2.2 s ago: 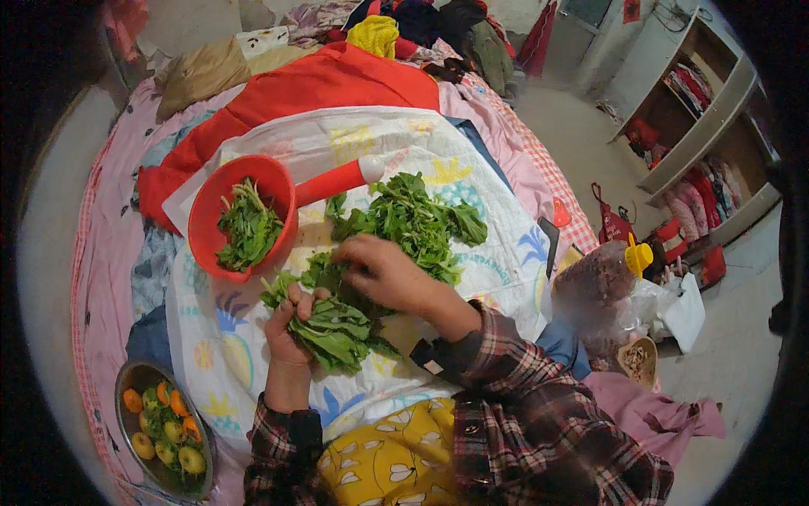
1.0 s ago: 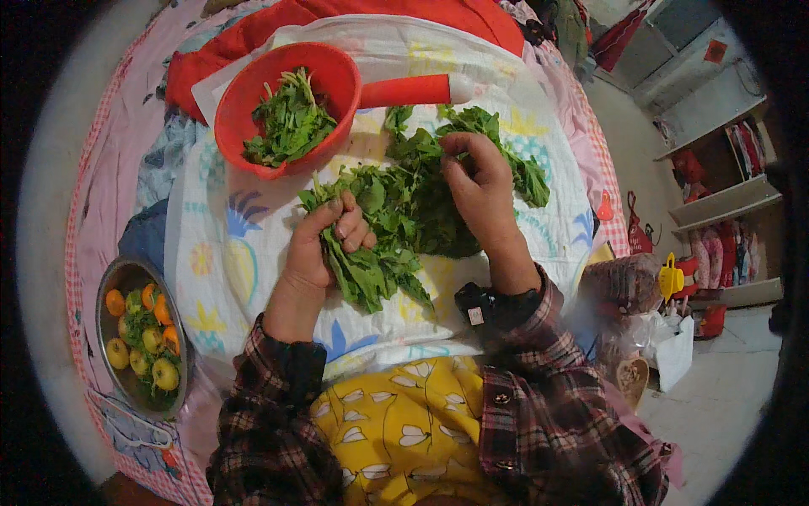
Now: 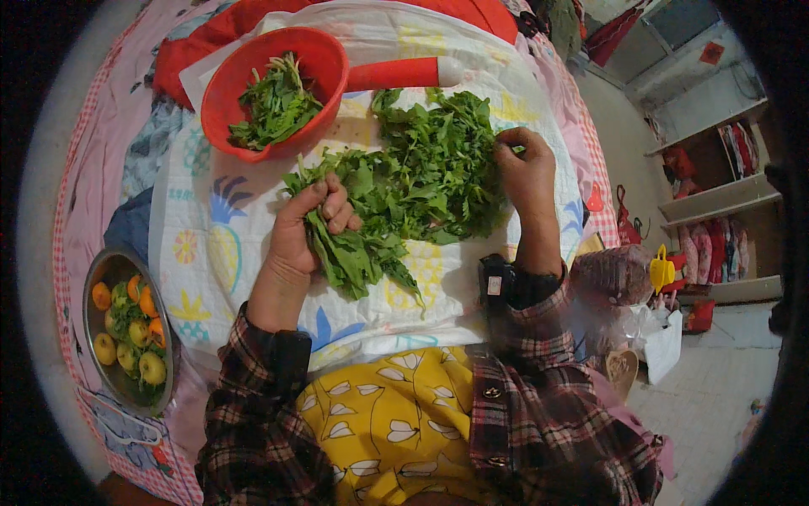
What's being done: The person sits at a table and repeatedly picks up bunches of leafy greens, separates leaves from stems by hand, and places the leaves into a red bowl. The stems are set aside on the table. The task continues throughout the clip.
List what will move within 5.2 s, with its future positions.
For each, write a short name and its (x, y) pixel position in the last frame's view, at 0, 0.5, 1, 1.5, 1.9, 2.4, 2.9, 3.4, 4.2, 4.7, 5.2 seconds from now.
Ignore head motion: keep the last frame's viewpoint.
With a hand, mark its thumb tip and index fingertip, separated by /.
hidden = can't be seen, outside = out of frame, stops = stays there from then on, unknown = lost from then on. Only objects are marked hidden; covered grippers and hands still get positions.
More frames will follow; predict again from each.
small leafy sprig: hidden (478, 142) (462, 126) (368, 218) (356, 228) hidden hidden hidden hidden hidden hidden
leafy sprig with pale stem: hidden hidden hidden hidden hidden hidden hidden (489, 151) (385, 170) (354, 201) (358, 206)
left hand: (316, 184)/(330, 185) (316, 184)/(331, 183) (319, 186)/(334, 184) (327, 195)/(348, 181) (334, 210)/(353, 186) (315, 192)/(332, 183) (313, 190)/(330, 178) (317, 187)/(325, 194) (324, 191)/(337, 195) (325, 191)/(344, 184) (320, 188)/(343, 178)
right hand: (500, 145)/(502, 136) (493, 139)/(495, 130) (494, 141)/(495, 133) (399, 222)/(390, 212) (360, 193)/(351, 183) (431, 169)/(425, 158) (494, 131)/(495, 123) (491, 131)/(492, 123) (393, 176)/(392, 165) (364, 205)/(365, 197) (376, 217)/(377, 205)

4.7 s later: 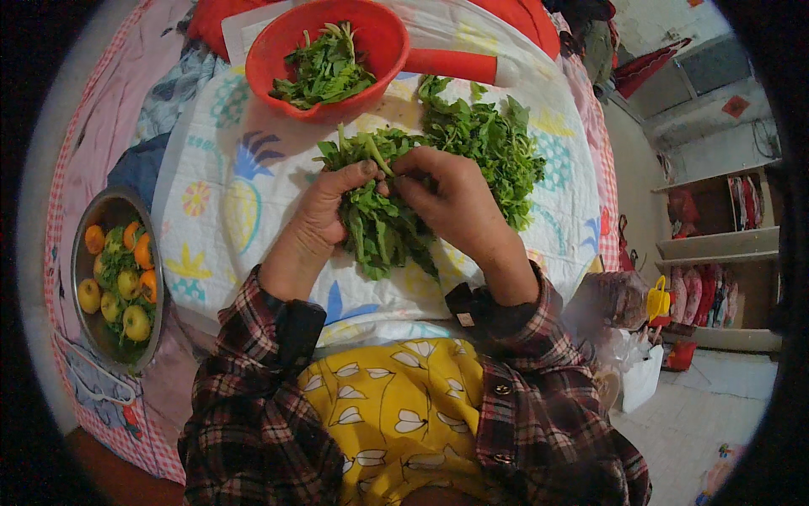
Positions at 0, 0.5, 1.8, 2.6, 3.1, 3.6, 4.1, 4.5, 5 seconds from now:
leafy sprig with pale stem: (392, 180) (392, 185) (413, 215) (412, 216) hidden hidden hidden hidden hidden
leafy sprig with pale stem: hidden hidden hidden hidden hidden (504, 143) (511, 124) (509, 127) (494, 144)
left hand: (362, 164)/(381, 161) (357, 160)/(380, 156) (352, 161)/(366, 149) (354, 161)/(366, 152) (357, 161)/(366, 152) (359, 161)/(367, 153) (356, 161)/(365, 155) (357, 163)/(367, 157) (359, 168)/(372, 158)
right hand: (402, 184)/(402, 178) (411, 199)/(413, 188) (504, 144)/(508, 137) (500, 150)/(505, 145) (501, 146)/(502, 131) (506, 151)/(508, 138) (535, 141)/(538, 113) (538, 138)/(546, 109) (520, 139)/(527, 109)

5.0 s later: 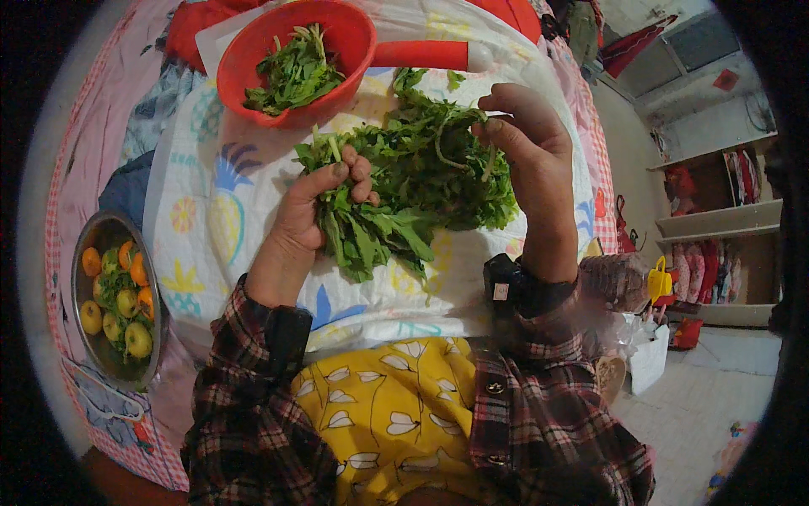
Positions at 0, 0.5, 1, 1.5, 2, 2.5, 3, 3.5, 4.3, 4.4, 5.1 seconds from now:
leafy sprig with pale stem: (470, 133) (468, 136) (387, 163) (370, 202) hidden hidden hidden hidden hidden hidden hidden
leafy sprig with curved stem: (440, 142) hidden hidden hidden (434, 140) (433, 113) (371, 180) (366, 213) hidden hidden hidden
broad-leaved green sprig: hidden hidden hidden hidden hidden hidden hidden (443, 130) (472, 99) (474, 96) (442, 101)
left hand: (335, 170)/(347, 158) (338, 172)/(350, 157) (344, 170)/(360, 152) (341, 160)/(355, 152) (338, 166)/(352, 157) (342, 172)/(357, 160) (344, 174)/(368, 156) (338, 178)/(355, 151) (335, 174)/(351, 165) stops
right hand: (497, 126)/(502, 94) (512, 131)/(496, 107) (399, 162)/(394, 150) (380, 193)/(372, 178) (457, 130)/(444, 113) (473, 116)/(477, 118) (394, 197)/(403, 192) (445, 127)/(454, 118) (515, 101)/(510, 95) (509, 104)/(505, 98) (492, 115)/(494, 98)

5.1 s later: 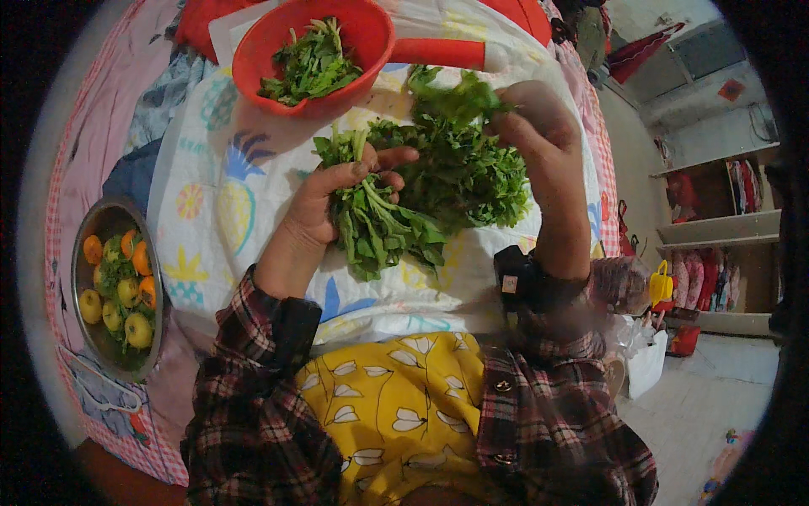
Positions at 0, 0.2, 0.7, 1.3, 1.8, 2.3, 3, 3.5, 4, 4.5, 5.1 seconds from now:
bunch of leafy greens: (372, 213) (372, 214) (372, 214) (372, 214) (371, 212) (370, 213) (368, 201) (366, 206) (368, 213) (355, 223) (367, 218)
loose heap of leafy greens: (461, 171) (461, 171) (461, 171) (461, 171) (461, 171) (461, 171) (461, 171) (461, 171) (461, 171) (474, 157) (485, 163)
broad-leaved green sprig: (461, 99) (454, 137) (461, 143) (482, 132) (412, 188) (395, 195) (397, 189) hidden hidden hidden hidden
leafy sprig with thin stem: hidden hidden hidden hidden hidden hidden (489, 142) (500, 143) (407, 196) (404, 244) hidden
left hand: (356, 164)/(373, 158) (357, 165)/(374, 158) (359, 164)/(376, 161) (359, 166)/(372, 160) (361, 163)/(374, 148) (354, 162)/(376, 149) (334, 157)/(344, 151) (342, 157)/(357, 148) (355, 179)/(393, 161) (304, 183)/(322, 165) (326, 184)/(357, 150)
right hand: (509, 115)/(512, 99) (509, 119)/(503, 93) (506, 151)/(493, 134) (511, 113)/(510, 96) (416, 155)/(421, 145) (406, 186)/(393, 165) (518, 127)/(515, 114) (535, 118)/(530, 102) (398, 152)/(394, 146) (393, 159)/(382, 119) (499, 133)/(487, 116)

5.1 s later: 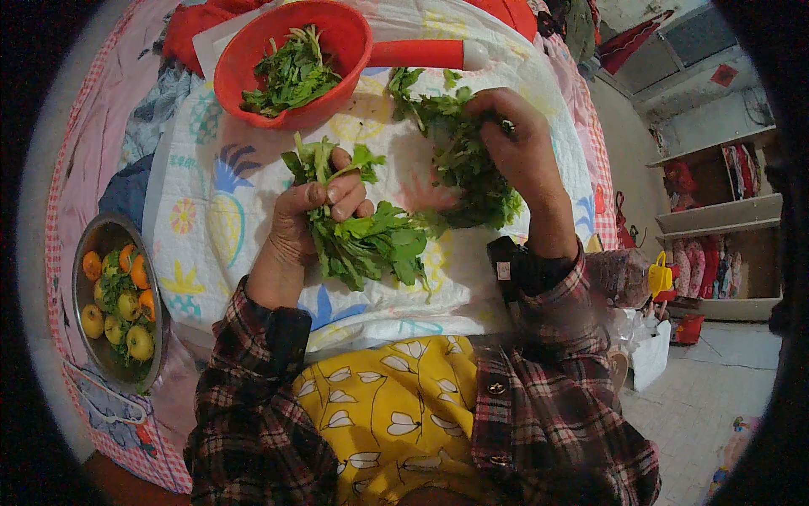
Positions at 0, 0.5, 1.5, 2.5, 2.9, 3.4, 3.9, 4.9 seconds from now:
bunch of leafy greens: (350, 225) (352, 216) (357, 219) (350, 217) (357, 224) (355, 218) (302, 173) (293, 68)
loose heap of leafy greens: (470, 162) (460, 168) (483, 144) stops
left hand: (308, 193)/(337, 158) (309, 193)/(329, 144) (326, 177)/(340, 163) (327, 177)/(344, 154) (347, 180)/(374, 159) (345, 177)/(367, 159) (267, 100)/(295, 86) (312, 34)/(311, 33)
right hand: (483, 131)/(470, 114) (445, 126)/(441, 98) (454, 125)/(442, 98) (450, 186)/(423, 177) (380, 170)/(363, 149) (393, 173)/(386, 138) (401, 171)/(393, 150) (406, 192)/(392, 175)

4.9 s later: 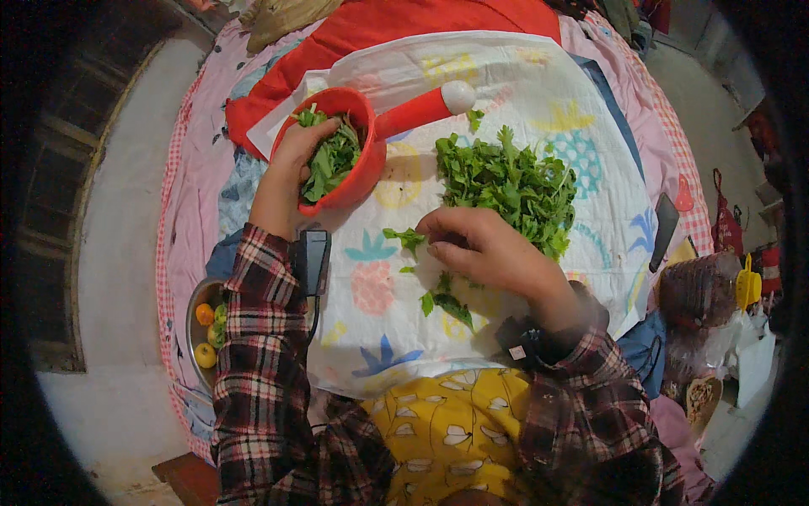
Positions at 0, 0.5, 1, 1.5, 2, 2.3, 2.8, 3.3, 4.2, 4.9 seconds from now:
loose heap of leafy greens: (508, 187) (508, 187) (508, 187) (508, 187) (508, 187) (508, 187) (508, 187) (484, 205) (477, 208) (469, 205)
small green leaf piece: hidden hidden hidden hidden (502, 182) (466, 129) (412, 247) (391, 224) (378, 229) (377, 227)
left hand: (338, 115)/(340, 111) (311, 134)/(294, 114) (321, 147)/(314, 133) (274, 145)/(265, 133) (353, 216)/(351, 211) (398, 225)/(399, 222) (425, 252)/(432, 221) (380, 215)/(398, 212) (367, 209)/(382, 217) (366, 211)/(380, 213)
right hand: (440, 251)/(427, 235) (441, 251)/(426, 234) (442, 252)/(428, 236) (487, 210)/(477, 187) (503, 190)/(497, 167) (493, 185)/(485, 171) (427, 266)/(423, 262) (494, 196)/(490, 175) (525, 195)/(524, 174) (499, 186)/(499, 171)

